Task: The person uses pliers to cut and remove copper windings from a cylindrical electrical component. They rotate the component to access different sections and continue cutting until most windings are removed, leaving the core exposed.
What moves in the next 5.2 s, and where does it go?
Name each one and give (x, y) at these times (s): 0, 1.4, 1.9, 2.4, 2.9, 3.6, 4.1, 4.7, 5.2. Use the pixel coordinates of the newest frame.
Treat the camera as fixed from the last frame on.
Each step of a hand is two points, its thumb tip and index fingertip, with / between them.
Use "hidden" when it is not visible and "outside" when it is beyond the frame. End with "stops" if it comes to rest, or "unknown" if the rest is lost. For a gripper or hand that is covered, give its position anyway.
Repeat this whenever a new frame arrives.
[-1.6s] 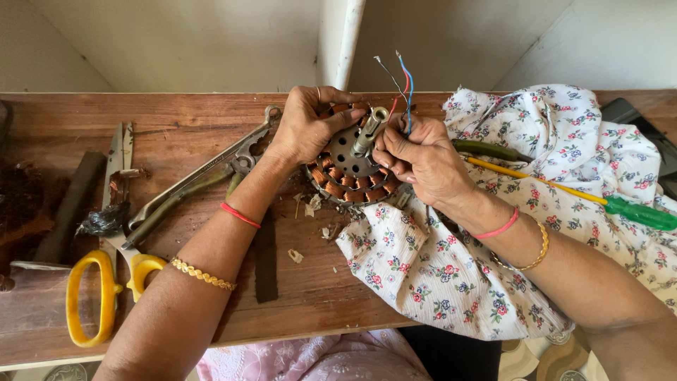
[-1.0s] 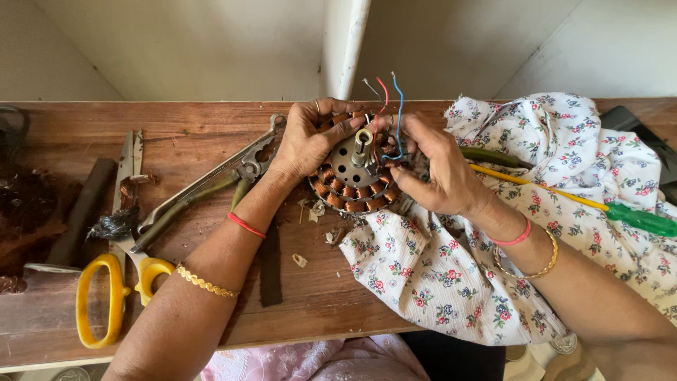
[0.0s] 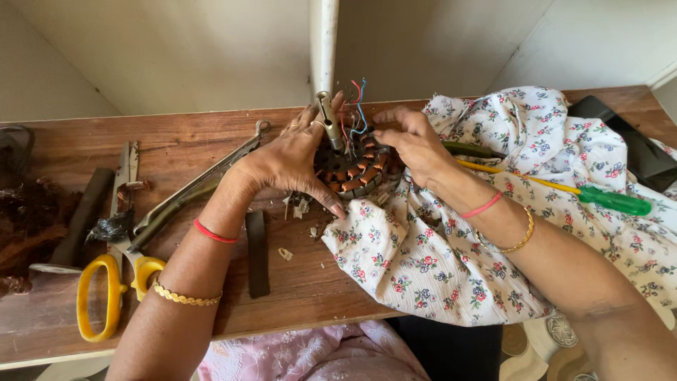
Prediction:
round motor stator with copper windings: (350, 163) (347, 131) (351, 129) (348, 132) (352, 131) stops
green-handled cutting pliers with teal tape: (463, 151) (463, 151) (463, 151) (463, 151) (463, 151) (463, 151) (463, 151) (463, 151) (415, 160)
left hand: (334, 219)/(335, 95) (316, 121)/(325, 115) (328, 128)/(338, 125) (336, 134)/(339, 131) (339, 154)/(347, 129) (338, 151)/(346, 135) stops
right hand: (378, 133)/(373, 123) (357, 184)/(363, 174) (349, 149)/(358, 118) (352, 133)/(357, 121) (350, 121)/(385, 76) (359, 121)/(364, 90) (360, 127)/(367, 92) (424, 98)/(422, 84) (428, 175)/(429, 152)

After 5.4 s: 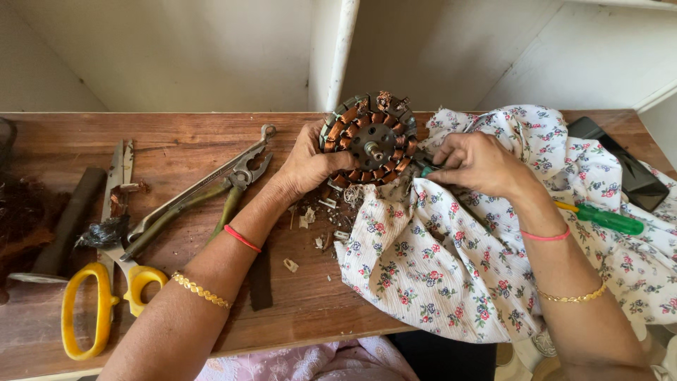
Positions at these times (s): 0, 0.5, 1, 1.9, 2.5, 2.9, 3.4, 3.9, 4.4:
green-handled cutting pliers with teal tape: (434, 167) (446, 168) (483, 150) (478, 147) stops
long yellow screwdriver with green handle: (559, 204) (559, 204) (559, 204) (535, 204) (561, 216) (524, 229) (528, 240) (527, 245) (526, 252)
right hand: (434, 175)/(440, 161) (451, 174)/(443, 152) (485, 142)/(481, 126) (471, 186)/(459, 169) (453, 165)/(440, 139) (425, 169)/(408, 139) (421, 172)/(405, 143) (418, 172)/(405, 141) (421, 184)/(411, 143)

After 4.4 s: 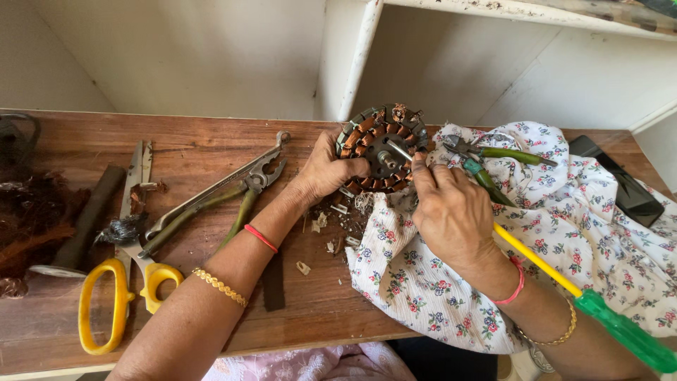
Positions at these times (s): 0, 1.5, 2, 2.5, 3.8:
round motor stator with copper windings: (381, 149) (381, 151) (380, 152) (387, 161) (384, 175)
long yellow screwdriver with green handle: (534, 258) (542, 258) (540, 266) (539, 246) (520, 203)
left hand: (365, 168)/(368, 147) (361, 161)/(370, 144) (360, 162)/(366, 151) (369, 176)/(378, 155) (370, 182)/(368, 163)
right hand: (429, 192)/(421, 154) (427, 183)/(419, 155) (421, 192)/(420, 163) (415, 189)/(407, 157) (418, 170)/(425, 154)

